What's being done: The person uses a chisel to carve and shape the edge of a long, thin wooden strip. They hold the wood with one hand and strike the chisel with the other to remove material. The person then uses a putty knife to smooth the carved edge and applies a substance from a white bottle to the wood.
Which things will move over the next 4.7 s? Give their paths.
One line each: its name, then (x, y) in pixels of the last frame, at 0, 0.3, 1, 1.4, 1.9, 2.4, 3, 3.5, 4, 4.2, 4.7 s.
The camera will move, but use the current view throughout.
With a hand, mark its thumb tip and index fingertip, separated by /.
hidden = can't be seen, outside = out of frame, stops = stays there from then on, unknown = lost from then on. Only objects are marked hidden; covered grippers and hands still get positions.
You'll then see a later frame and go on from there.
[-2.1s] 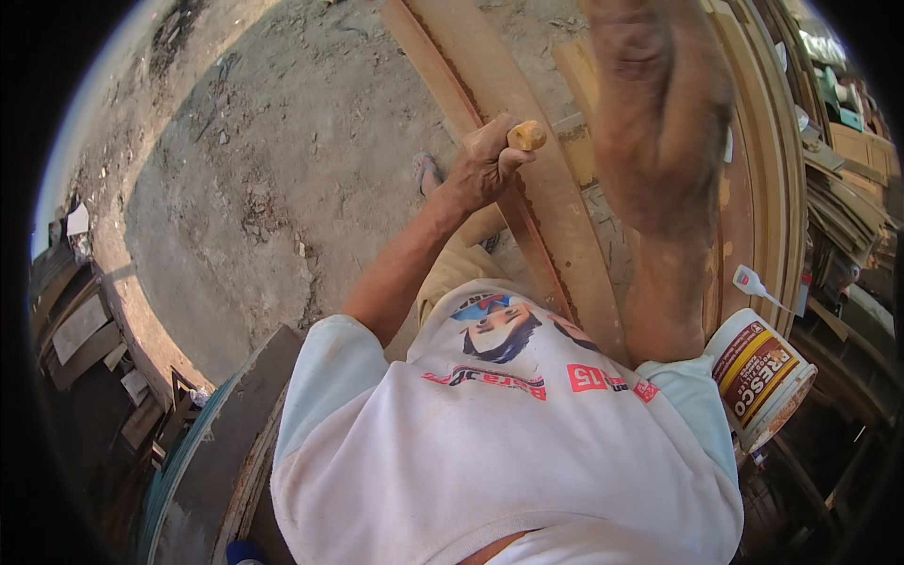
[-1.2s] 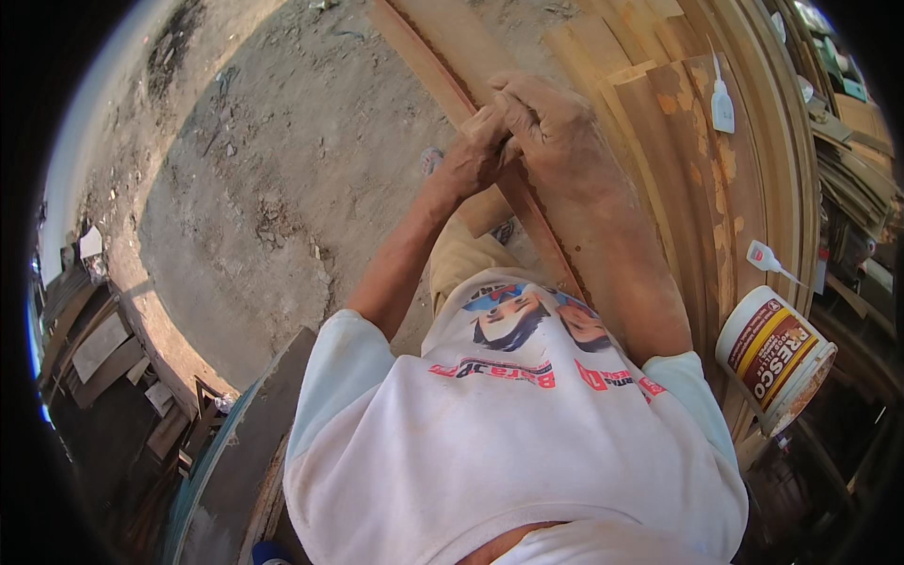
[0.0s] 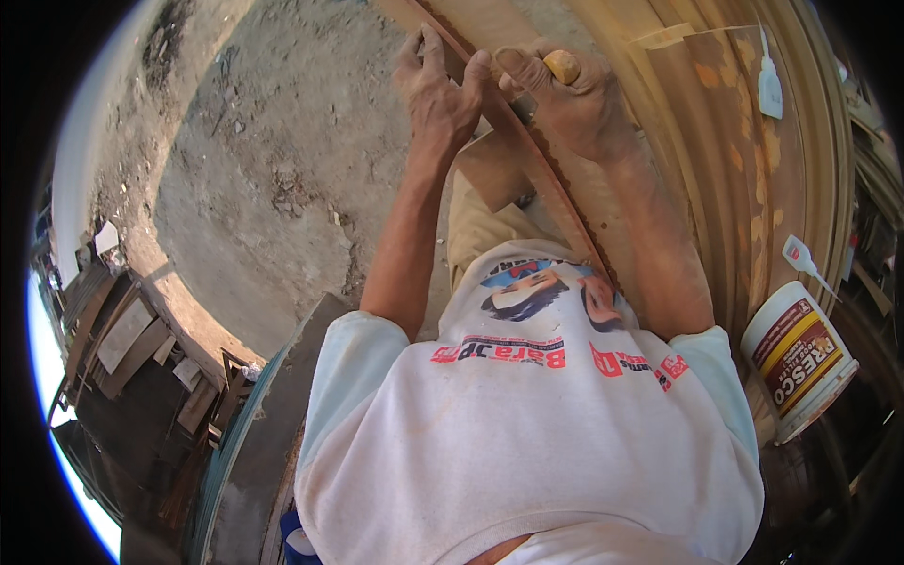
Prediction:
putty knife with wooden handle: (548, 72) (543, 65) (526, 65) (534, 91) (544, 126) (553, 163) (607, 142) (538, 73) (520, 61) (529, 62) (551, 66)
left hand: (486, 62)/(429, 29) (526, 110)/(512, 68) (528, 108)/(529, 90) (516, 105)/(513, 93) (516, 117)/(521, 96) (475, 71)/(422, 37) (477, 66)/(443, 43) (499, 99)/(465, 47) (519, 103)/(515, 89) (519, 108)/(519, 93) (514, 107)/(510, 85)
right hand: (498, 63)/(511, 76) (492, 49)/(502, 57) (474, 68)/(489, 61) (358, 20)/outside (409, 39)/(456, 19) (529, 154)/(539, 139) (580, 142)/(608, 120) (510, 68)/(529, 63) (474, 69)/(513, 66) (418, 50)/(457, 35) (397, 48)/(430, 13)

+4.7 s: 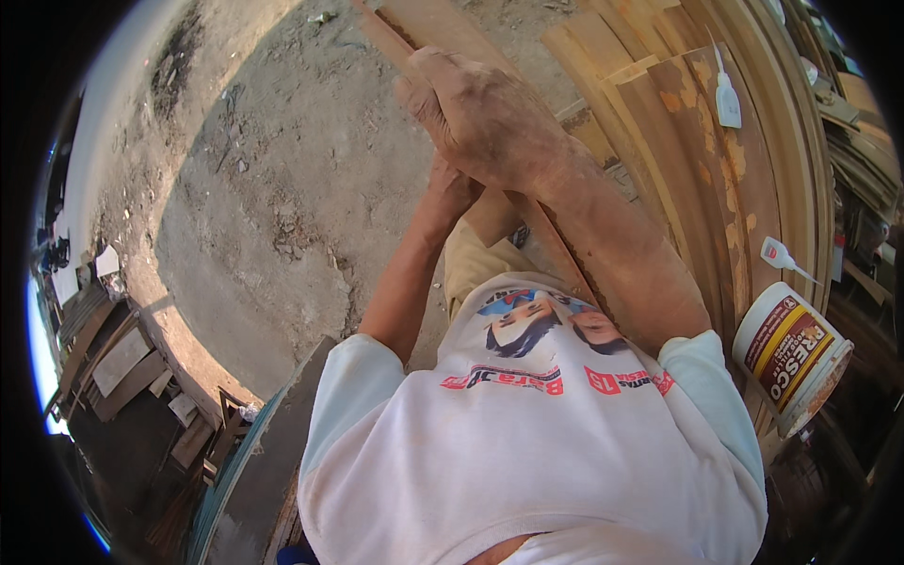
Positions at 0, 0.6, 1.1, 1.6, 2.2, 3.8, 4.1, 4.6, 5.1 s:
putty knife with wooden handle: (525, 104) (551, 108) (508, 96) (491, 116) hidden (540, 166) (533, 166) (508, 153) (528, 170)
left hand: (497, 144)/(492, 125) (479, 127)/(482, 106) (479, 134)/(475, 107) (501, 128)/(499, 124) (496, 130)/(503, 124) (445, 84)/(398, 65) (442, 84)/(397, 64) (442, 77)/(409, 63) (440, 81)/(402, 64)
right hand: (396, 95)/(421, 64) (524, 89)/(519, 101) (467, 89)/(487, 108) (402, 88)/(460, 92) (359, 90)/(418, 72) (529, 165)/(534, 155) (516, 164)/(527, 152) (473, 149)/(502, 133) (500, 174)/(520, 152)

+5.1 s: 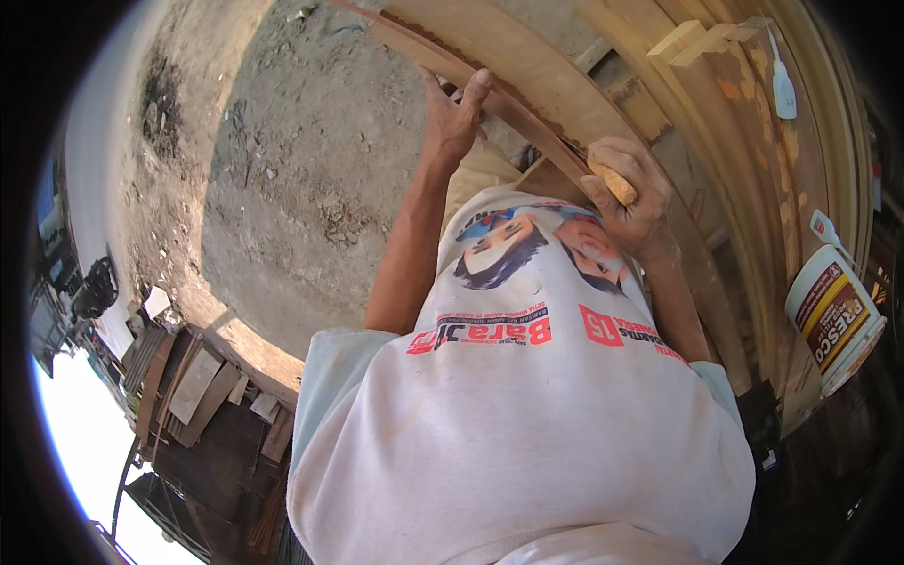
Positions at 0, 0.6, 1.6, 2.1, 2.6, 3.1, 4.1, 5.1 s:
putty knife with wooden handle: (605, 174) (612, 179) (575, 152) (581, 157) (587, 163) (593, 168) (605, 130) hidden
left hand: (486, 73)/(432, 53) (482, 69)/(444, 54) (571, 160)/(576, 120) (570, 152)/(569, 106) (564, 151)/(573, 113) (489, 78)/(412, 47) (496, 69)/(419, 45) (562, 145)/(562, 98)
right hand: (578, 179)/(595, 155) (595, 187)/(618, 168) (547, 158)/(565, 131) (464, 123)/(485, 52) (514, 119)/(524, 78) (581, 172)/(588, 145) (585, 122)/(596, 114) (450, 88)/(480, 24)

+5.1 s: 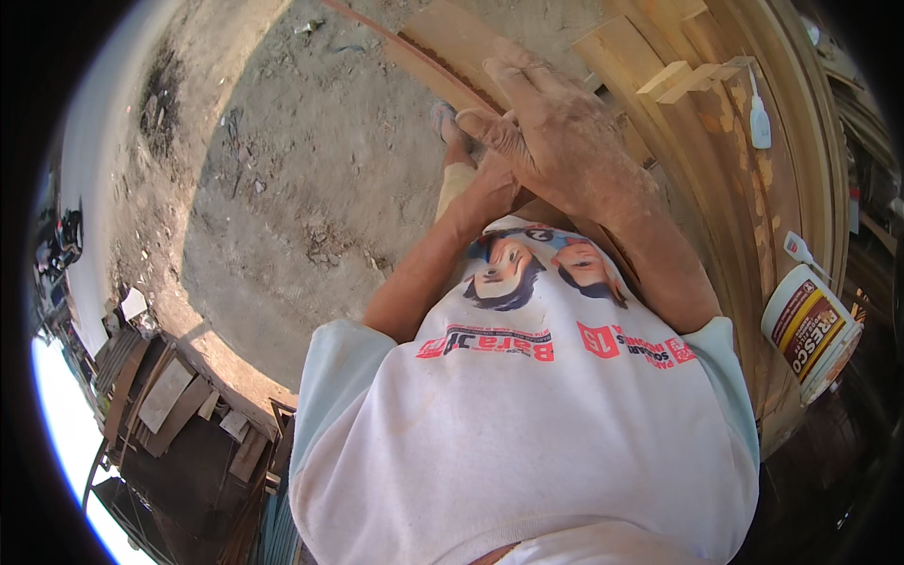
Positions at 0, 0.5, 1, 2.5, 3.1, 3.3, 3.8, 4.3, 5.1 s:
putty knife with wooden handle: hidden hidden (565, 176) (594, 208) (578, 153) (574, 143) (569, 140) (565, 149) (559, 164)
left hand: (555, 176)/(557, 132) (549, 171)/(559, 135) (493, 117)/(446, 68) (504, 113)/(439, 67) (505, 113)/(442, 65) (505, 115)/(442, 65) (549, 158)/(555, 118) (549, 157)/(547, 111) (529, 140)/(526, 98)
right hand: (469, 112)/(498, 57) (498, 122)/(516, 77) (553, 183)/(560, 157) (568, 194)/(582, 174) (559, 149)/(576, 135) (550, 135)/(567, 126) (529, 137)/(546, 123) (449, 111)/(478, 59) (534, 168)/(548, 139)

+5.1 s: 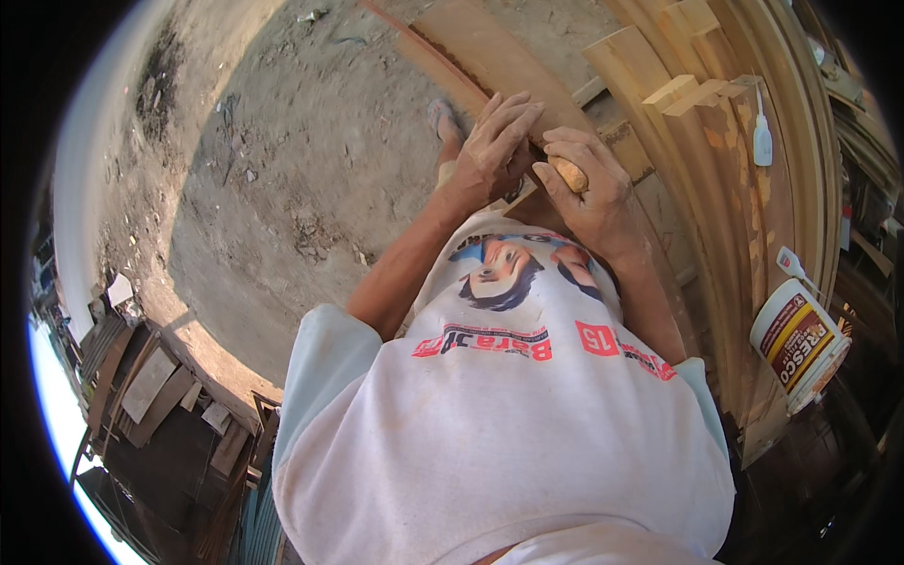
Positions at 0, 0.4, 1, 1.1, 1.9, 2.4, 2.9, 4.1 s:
putty knife with wooden handle: (562, 168) (579, 177) (545, 111) (536, 96) hidden hidden (515, 111) (516, 95)
left hand: (531, 142)/(532, 100) (492, 102)/(448, 60) (481, 103)/(447, 63) (482, 102)/(448, 62) (518, 124)/(517, 94) (516, 128)/(511, 97) (474, 93)/(428, 63) (504, 112)/(502, 86)
right hand: (538, 170)/(553, 142) (554, 173)/(573, 155) (513, 112)/(534, 96) (509, 104)/(527, 88) (504, 78)/(517, 56) (466, 97)/(483, 62) (501, 121)/(511, 95) (464, 83)/(478, 42)

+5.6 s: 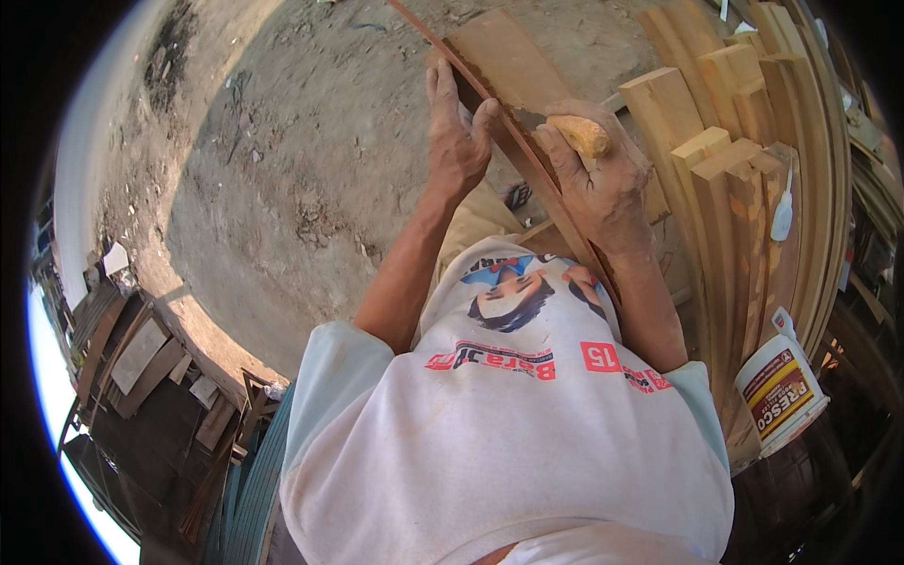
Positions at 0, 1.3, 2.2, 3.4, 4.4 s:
putty knife with wooden handle: (573, 134) hidden (600, 138) (525, 92) hidden
left hand: (496, 104)/(445, 64) (520, 148)/(514, 116) (514, 118)/(515, 98) (526, 128)/(513, 89) (515, 136)/(516, 121)
right hand: (542, 135)/(560, 113) (412, 85)/(435, 43) (602, 149)/(611, 128) (519, 92)/(531, 78) (400, 74)/(431, 55)

